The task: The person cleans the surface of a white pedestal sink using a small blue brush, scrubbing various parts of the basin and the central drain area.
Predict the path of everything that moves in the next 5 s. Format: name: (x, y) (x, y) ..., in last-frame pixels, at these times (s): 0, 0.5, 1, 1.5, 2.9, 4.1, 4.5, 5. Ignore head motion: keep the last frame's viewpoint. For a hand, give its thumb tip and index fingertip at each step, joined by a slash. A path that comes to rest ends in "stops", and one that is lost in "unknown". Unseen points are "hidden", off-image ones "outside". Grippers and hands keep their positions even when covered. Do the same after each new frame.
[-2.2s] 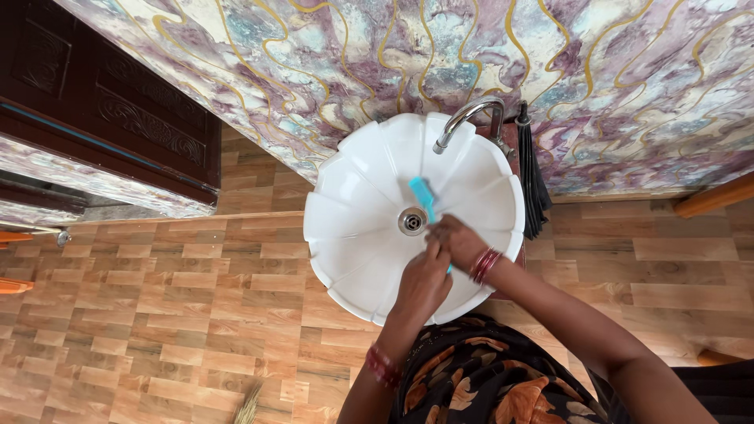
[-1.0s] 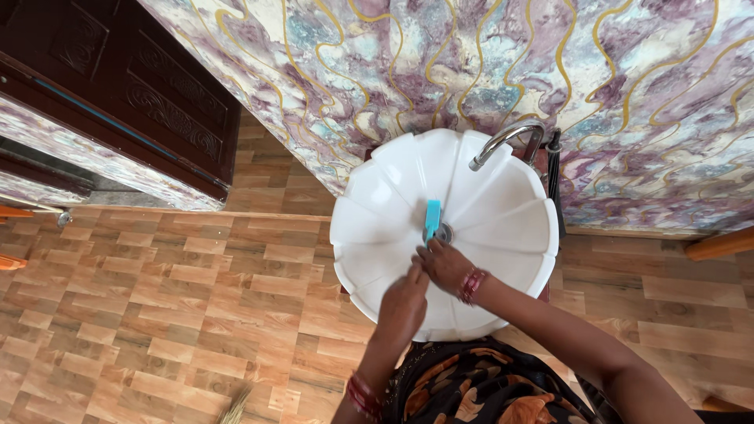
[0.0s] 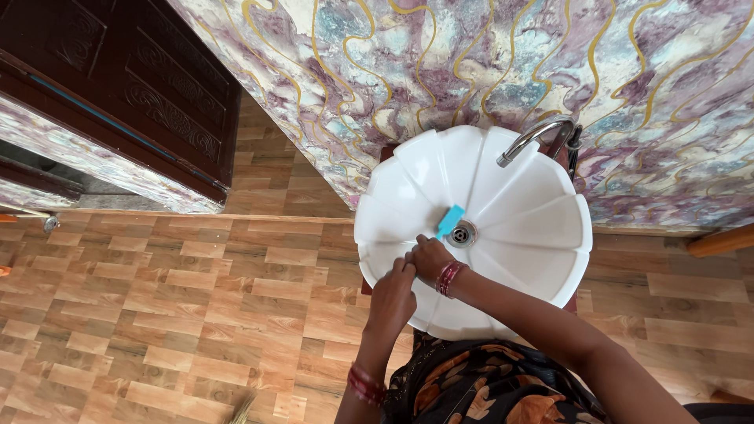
small blue scrub brush: (437, 238) (421, 249) (422, 253) (414, 264) (437, 314) (517, 274) (556, 250) (540, 235)
left hand: (404, 285)/(409, 271) (384, 280)/(379, 275) (383, 281)/(380, 279) (381, 298)/(376, 296) (444, 367)/(428, 359) (545, 335)/(526, 322) (551, 328)/(544, 317) (541, 303)/(537, 290)
right hand: (412, 261)/(413, 258) (388, 265)/(393, 260) (390, 270)/(392, 264) (380, 288)/(380, 279) (431, 349)/(425, 328) (524, 312)/(503, 295) (549, 294)/(532, 273) (536, 285)/(519, 255)

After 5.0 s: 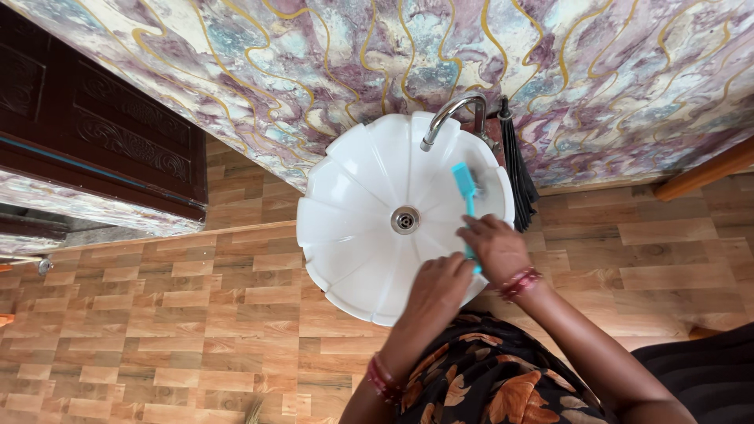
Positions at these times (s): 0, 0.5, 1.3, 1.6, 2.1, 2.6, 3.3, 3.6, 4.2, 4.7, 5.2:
small blue scrub brush: (471, 213) (471, 215) (445, 241) (470, 270) (433, 271) (415, 273) (433, 280) (404, 250) (385, 265) (378, 259) (369, 242)
left hand: (472, 280)/(468, 268) (468, 275)/(464, 263) (460, 291)/(460, 284) (468, 338)/(463, 326) (450, 316)/(441, 307) (434, 317)/(425, 309) (436, 313)/(430, 301) (419, 290)/(413, 283) (379, 300)/(377, 291) (365, 292)/(365, 277) (348, 278)/(350, 263)
right hand: (479, 261)/(459, 235) (469, 253)/(457, 236) (454, 274)/(443, 261) (478, 301)/(464, 288) (455, 296)/(435, 279) (431, 305)/(421, 289) (447, 307)/(443, 288) (415, 281)/(404, 259) (387, 291)/(387, 272) (373, 281)/(377, 267) (362, 266)/(363, 251)

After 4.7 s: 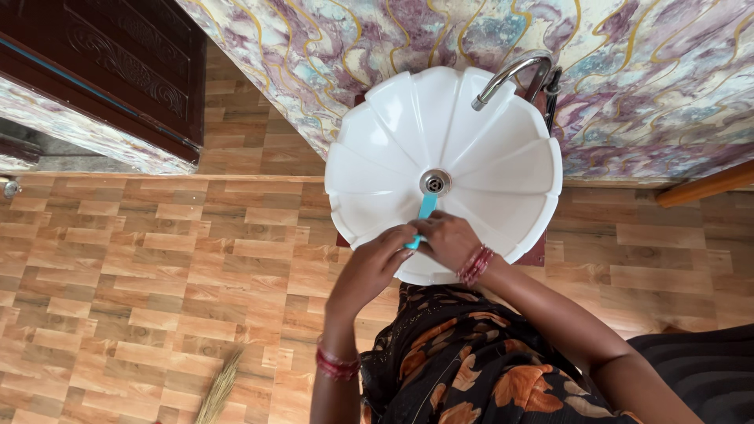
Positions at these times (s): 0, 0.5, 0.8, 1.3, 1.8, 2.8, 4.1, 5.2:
small blue scrub brush: (422, 219) (412, 201) (366, 215) (329, 203) (314, 172) (365, 172) (462, 155) (493, 202)
left hand: (414, 248)/(414, 233) (393, 233)/(395, 218) (362, 232)/(363, 218) (308, 221)/(309, 209) (288, 214)/(291, 202) (326, 198)/(324, 180) (422, 207)/(423, 193) (496, 257)/(490, 247)
right hand: (407, 243)/(412, 229) (395, 227)/(397, 212) (366, 232)/(372, 219) (325, 225)/(325, 202) (311, 205)/(305, 182) (346, 186)/(345, 177) (439, 183)/(435, 171) (484, 231)/(474, 219)

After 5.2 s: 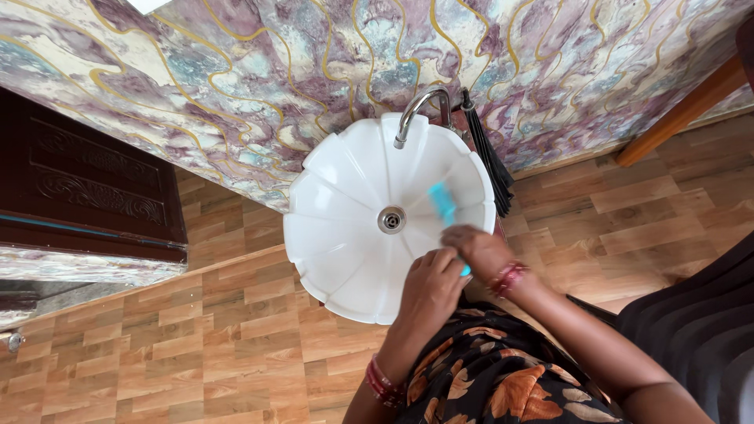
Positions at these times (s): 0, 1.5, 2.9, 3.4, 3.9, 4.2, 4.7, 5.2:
small blue scrub brush: (451, 225) (456, 267) (368, 262) (356, 258) (354, 248) (313, 258) (290, 232) (291, 201)
left hand: (467, 276)/(459, 269) (459, 280)/(448, 275) (370, 292)/(365, 281) (343, 285)/(339, 278) (321, 274)/(320, 266) (281, 279)/(282, 269) (260, 261)/(259, 250) (261, 237)/(261, 226)
right hand: (455, 252)/(443, 243) (449, 272)/(456, 264) (373, 279)/(367, 264) (353, 281)/(348, 263) (337, 267)/(338, 256) (301, 274)/(302, 261) (282, 249)/(281, 238) (283, 221)/(279, 208)

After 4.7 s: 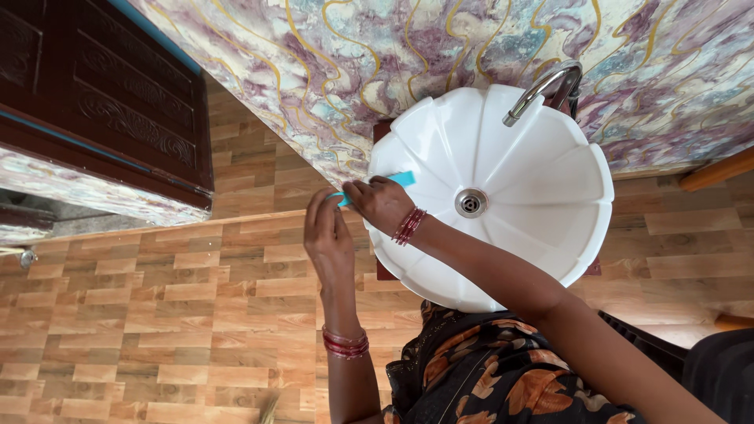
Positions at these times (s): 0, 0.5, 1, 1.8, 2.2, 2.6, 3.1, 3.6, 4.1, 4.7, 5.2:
small blue scrub brush: (372, 188) (373, 156) (411, 136) (455, 176) (509, 175) (559, 178) (583, 188) (592, 215) (588, 228) (574, 236) (545, 252)
left hand: (340, 213)/(343, 200) (340, 188)/(344, 177) (366, 183)/(367, 161) (435, 224)/(430, 218) (498, 227)/(493, 212) (552, 240)/(544, 225) (591, 256)/(580, 236) (614, 252)/(598, 244) (614, 232)/(588, 231) (594, 237)/(569, 239) (572, 255)/(546, 256)
right hand: (355, 205)/(356, 193) (356, 177)/(354, 163) (386, 162)/(383, 153) (436, 209)/(437, 206) (493, 203)/(489, 197) (544, 208)/(537, 202) (579, 218)/(571, 209) (584, 244)/(573, 222) (577, 233)/(571, 221) (571, 244)/(557, 229) (536, 261)/(531, 250)

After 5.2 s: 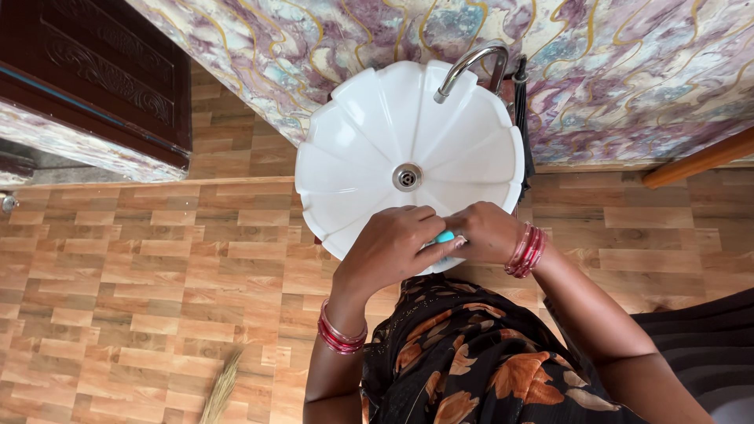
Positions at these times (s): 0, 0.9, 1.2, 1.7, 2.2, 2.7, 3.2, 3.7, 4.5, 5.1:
small blue scrub brush: (443, 238) (406, 235) (395, 210) (393, 211) (410, 216) (385, 226) (356, 233) (304, 211) (325, 185) (312, 157)
left hand: (448, 240)/(429, 240) (397, 246)/(391, 239) (384, 238)/(383, 225) (385, 237)/(385, 228) (415, 233)/(408, 228) (383, 235)/(382, 226) (349, 246)/(346, 230) (289, 211)/(287, 202) (284, 179)/(286, 168) (282, 143)/(283, 132)
right hand: (445, 246)/(443, 236) (407, 247)/(406, 233) (392, 232)/(389, 216) (390, 231)/(388, 215) (413, 231)/(410, 220) (389, 231)/(382, 219) (359, 240)/(355, 221) (313, 221)/(314, 203) (314, 192)/(326, 177) (314, 166)/(326, 152)

